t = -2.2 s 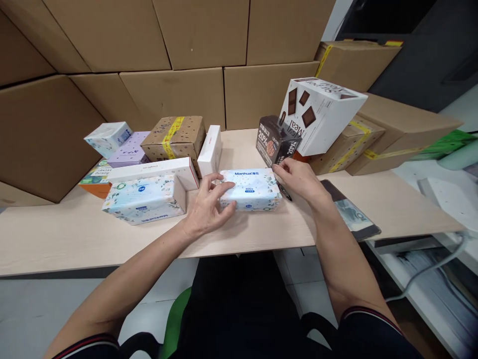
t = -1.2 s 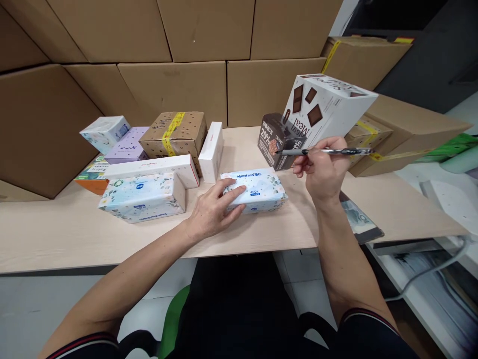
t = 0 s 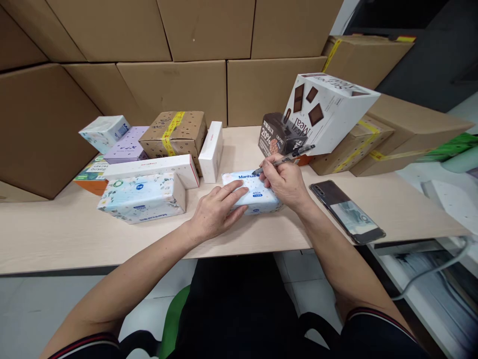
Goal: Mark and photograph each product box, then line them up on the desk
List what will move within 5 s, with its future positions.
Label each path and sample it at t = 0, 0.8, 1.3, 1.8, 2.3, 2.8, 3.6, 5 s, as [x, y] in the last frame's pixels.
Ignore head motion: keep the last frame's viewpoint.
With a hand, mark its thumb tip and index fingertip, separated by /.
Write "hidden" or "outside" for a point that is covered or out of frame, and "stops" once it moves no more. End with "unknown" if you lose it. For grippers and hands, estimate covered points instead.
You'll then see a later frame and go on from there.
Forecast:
blue and white tissue pack: [252, 192] [254, 189] [251, 186] [250, 186] [251, 185] [230, 179] [224, 176] [231, 177]
black pen: [284, 160] [343, 145] [291, 185] [301, 197] stops
smartphone in clear case: [347, 211] [347, 211] [347, 211] [338, 206] [349, 206] hidden hidden [277, 201]
left hand: [245, 206]/[247, 190] [244, 206]/[246, 188] [240, 202]/[242, 184] [239, 202]/[241, 184] [240, 202]/[242, 184] [236, 203]/[238, 194] [231, 202]/[231, 203] [237, 202]/[238, 192]
right hand: [262, 161]/[262, 176] [302, 143]/[297, 156] [284, 187]/[298, 191] [320, 204]/[339, 189] [334, 196]/[349, 183] [279, 176]/[251, 172] [266, 176]/[240, 172] [282, 175]/[251, 169]

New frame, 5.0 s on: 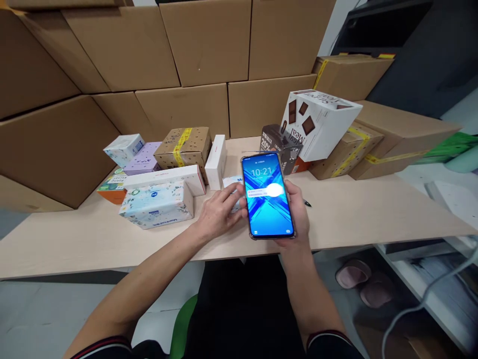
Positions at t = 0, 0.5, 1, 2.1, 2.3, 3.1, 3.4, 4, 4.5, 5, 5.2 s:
blue and white tissue pack: [235, 183] [252, 193] [252, 192] [237, 155] stops
smartphone in clear case: [268, 195] [354, 202] hidden [366, 213] stops
dark brown 20% snack box: [281, 146] [281, 146] [281, 146] [281, 146] [277, 147] [266, 169] [257, 185] [258, 187] [260, 186] [266, 183] [270, 184]
left hand: [241, 207]/[242, 197] [241, 209]/[242, 186] [243, 210]/[240, 186] [243, 213]/[244, 195] [242, 213]/[244, 196] [232, 196]/[233, 188] [221, 193]/[219, 179] [228, 193]/[223, 175] [230, 193]/[223, 175] [240, 208]/[225, 172] [242, 212]/[233, 181]
right hand: [280, 179]/[252, 175] [344, 203]/[349, 191] unknown

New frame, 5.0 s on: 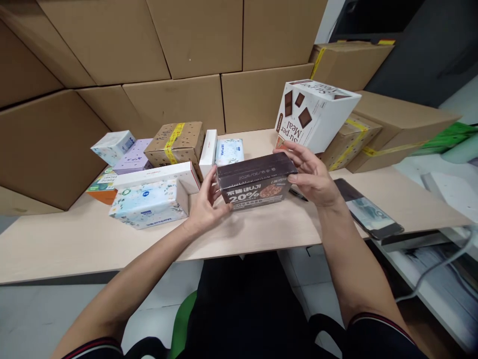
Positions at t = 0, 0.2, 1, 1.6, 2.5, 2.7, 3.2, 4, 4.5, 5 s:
black pen: [297, 193] [297, 193] [297, 193] [312, 183] [336, 166] [333, 170] [329, 170] [291, 165] [288, 190] [291, 188]
smartphone in clear case: [366, 208] [366, 208] [366, 208] [366, 208] [366, 208] [366, 208] [366, 208] [366, 208] [366, 208] [351, 203]
dark brown 20% snack box: [256, 181] [260, 182] [262, 189] [254, 182] [258, 185] [258, 184] [257, 184] [249, 176] [244, 175] [243, 176]
left hand: [235, 205]/[218, 168] [237, 209]/[227, 178] [218, 184]/[217, 166] [232, 205]/[221, 174] [233, 206]/[224, 179] [233, 205]/[224, 177] [233, 205]/[224, 177] [228, 199]/[216, 172] [228, 197]/[214, 170] [228, 197]/[215, 168]
right hand: [286, 177]/[283, 144] [310, 168]/[286, 145] [284, 166]/[278, 158] [285, 190]/[288, 188] [301, 163]/[299, 164] [288, 167]/[287, 173] [283, 169]/[283, 174] [280, 172]/[289, 178] [284, 183]/[292, 189] [336, 205]/[354, 195]

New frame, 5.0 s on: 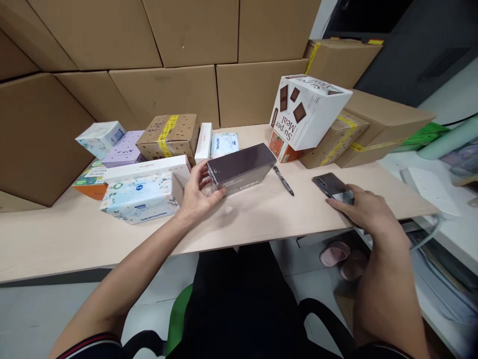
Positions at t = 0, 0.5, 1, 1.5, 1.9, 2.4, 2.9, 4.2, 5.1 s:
smartphone in clear case: [340, 194] [327, 184] [261, 186] [265, 185] [262, 185] [279, 184] [350, 189] [343, 199] [343, 199]
dark brown 20% snack box: [241, 169] [244, 169] [228, 174] [229, 174] [228, 174] [236, 172] [245, 170] [259, 188] [244, 138]
left hand: [225, 190]/[211, 161] [223, 192]/[212, 162] [226, 192]/[214, 162] [226, 192]/[214, 163] [226, 192]/[214, 164] [226, 192]/[214, 164] [224, 192]/[215, 163] [219, 193]/[212, 160] [222, 191]/[220, 170]
right hand: [326, 198]/[341, 188] [333, 184]/[318, 172] [280, 171]/[246, 168] [282, 170]/[248, 165] [280, 170]/[247, 167] [300, 169]/[261, 163] [342, 185]/[347, 173] [275, 203]/[286, 186] [254, 141]/[263, 134]

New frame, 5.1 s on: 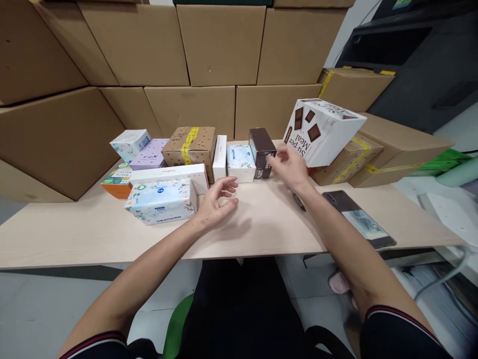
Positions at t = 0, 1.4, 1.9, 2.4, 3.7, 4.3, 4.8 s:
white Super Meal box: [322, 131] [261, 181] [266, 187] [262, 209] [263, 193] [264, 188] [270, 203]
left hand: [237, 200]/[236, 180] [208, 176]/[221, 165] [215, 179]/[219, 179] [223, 177]/[223, 195] [219, 187]/[216, 189] [224, 183]/[230, 175] [233, 211]/[239, 191]
right hand: [271, 155]/[279, 148] [277, 194]/[289, 157] [287, 208]/[289, 168] [298, 198]/[283, 193] [296, 208]/[298, 166] [290, 207]/[289, 173] [294, 223]/[295, 189]

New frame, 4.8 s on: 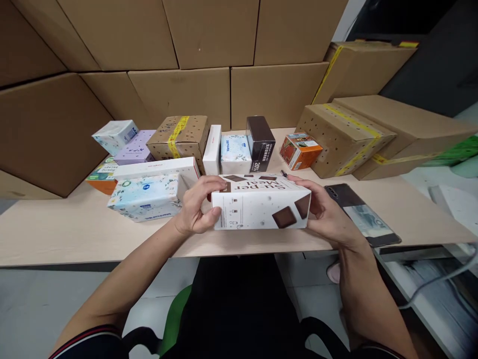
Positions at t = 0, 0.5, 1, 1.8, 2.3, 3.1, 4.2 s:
black pen: [285, 175] [285, 175] [290, 173] [302, 171] [295, 174] [294, 191] [300, 191]
smartphone in clear case: [363, 215] [363, 215] [363, 215] [363, 215] [363, 215] [363, 215] [391, 214]
left hand: [220, 211]/[227, 189] [233, 236]/[233, 221] [229, 232]/[232, 221] [228, 225]/[233, 217] [228, 225]/[233, 217] [238, 237]/[246, 219] [240, 225]/[245, 215]
right hand: [289, 221]/[291, 184] [295, 232]/[286, 200] [292, 194]/[300, 199] [272, 179]/[273, 186] [270, 182]/[271, 189] [295, 200]/[310, 208] [407, 206]/[375, 195]

